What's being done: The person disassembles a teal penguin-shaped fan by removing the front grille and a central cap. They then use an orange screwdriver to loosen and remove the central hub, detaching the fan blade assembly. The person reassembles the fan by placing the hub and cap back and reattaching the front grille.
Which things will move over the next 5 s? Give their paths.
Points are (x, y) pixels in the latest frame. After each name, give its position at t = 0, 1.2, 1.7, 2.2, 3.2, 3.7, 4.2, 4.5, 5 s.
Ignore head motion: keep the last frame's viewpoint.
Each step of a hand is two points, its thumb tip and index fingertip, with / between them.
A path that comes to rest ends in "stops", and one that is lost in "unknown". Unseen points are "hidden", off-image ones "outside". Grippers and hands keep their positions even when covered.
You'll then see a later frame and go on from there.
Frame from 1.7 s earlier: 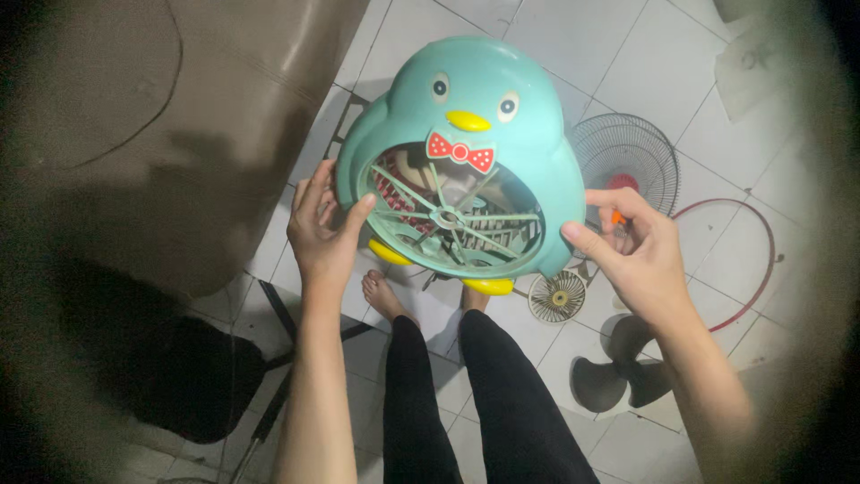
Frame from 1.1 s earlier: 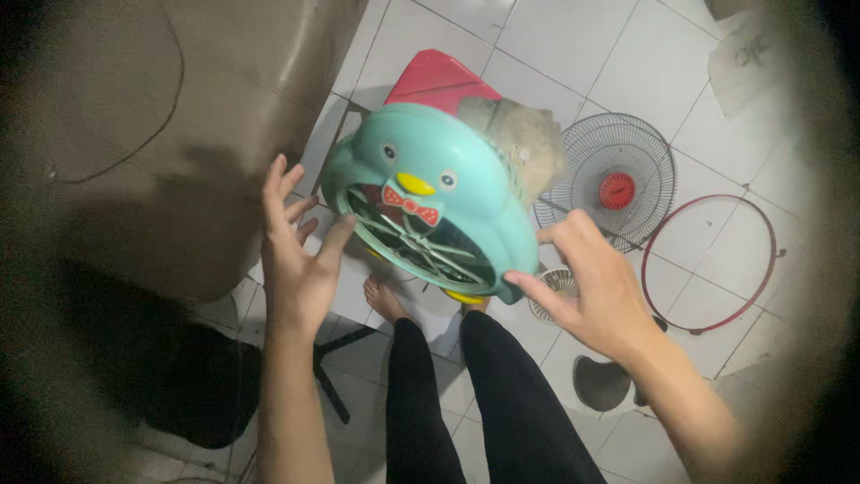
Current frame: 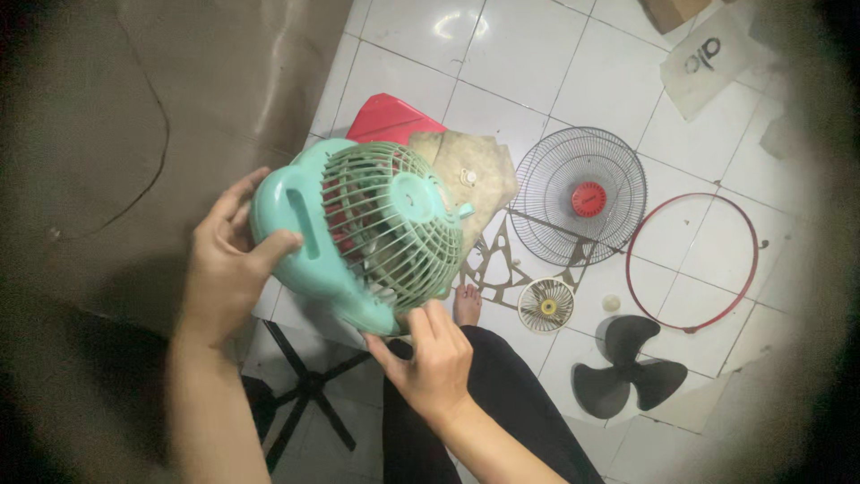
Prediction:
teal penguin-shaped fan: (360, 235) (323, 233) (370, 212) (364, 212) (363, 202) stops
orange screwdriver: hidden (509, 186) (502, 206) (495, 228) (437, 252) (427, 258) stops
left hand: (295, 239)/(267, 172) (217, 217)/(223, 218) (268, 251)/(281, 240) (278, 260)/(289, 248) (313, 262)/(294, 248) stops
right hand: (371, 333)/(405, 329) (485, 194)/(497, 181) (478, 181)/(487, 165) (499, 234)/(488, 218) (440, 261)/(443, 251) (431, 264)/(431, 254) (431, 262)/(430, 251) (431, 263)/(429, 253) (438, 265)/(427, 254)

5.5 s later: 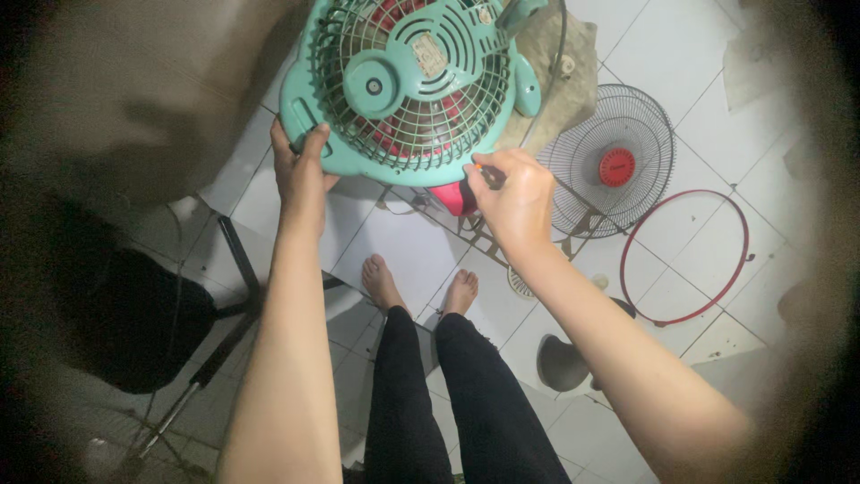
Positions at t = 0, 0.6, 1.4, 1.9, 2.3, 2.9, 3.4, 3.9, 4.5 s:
orange screwdriver: (477, 164) (478, 166) (475, 165) (475, 166) (477, 166) (482, 166) (470, 170) (519, 147) (555, 87)
right hand: (469, 170)/(478, 160) (493, 178)/(481, 165) (476, 178)/(477, 162) (482, 182)/(478, 168) (485, 169)/(484, 158) (478, 174)/(489, 161) (474, 183)/(470, 168) (521, 152)/(522, 136) (556, 94)/(559, 78)

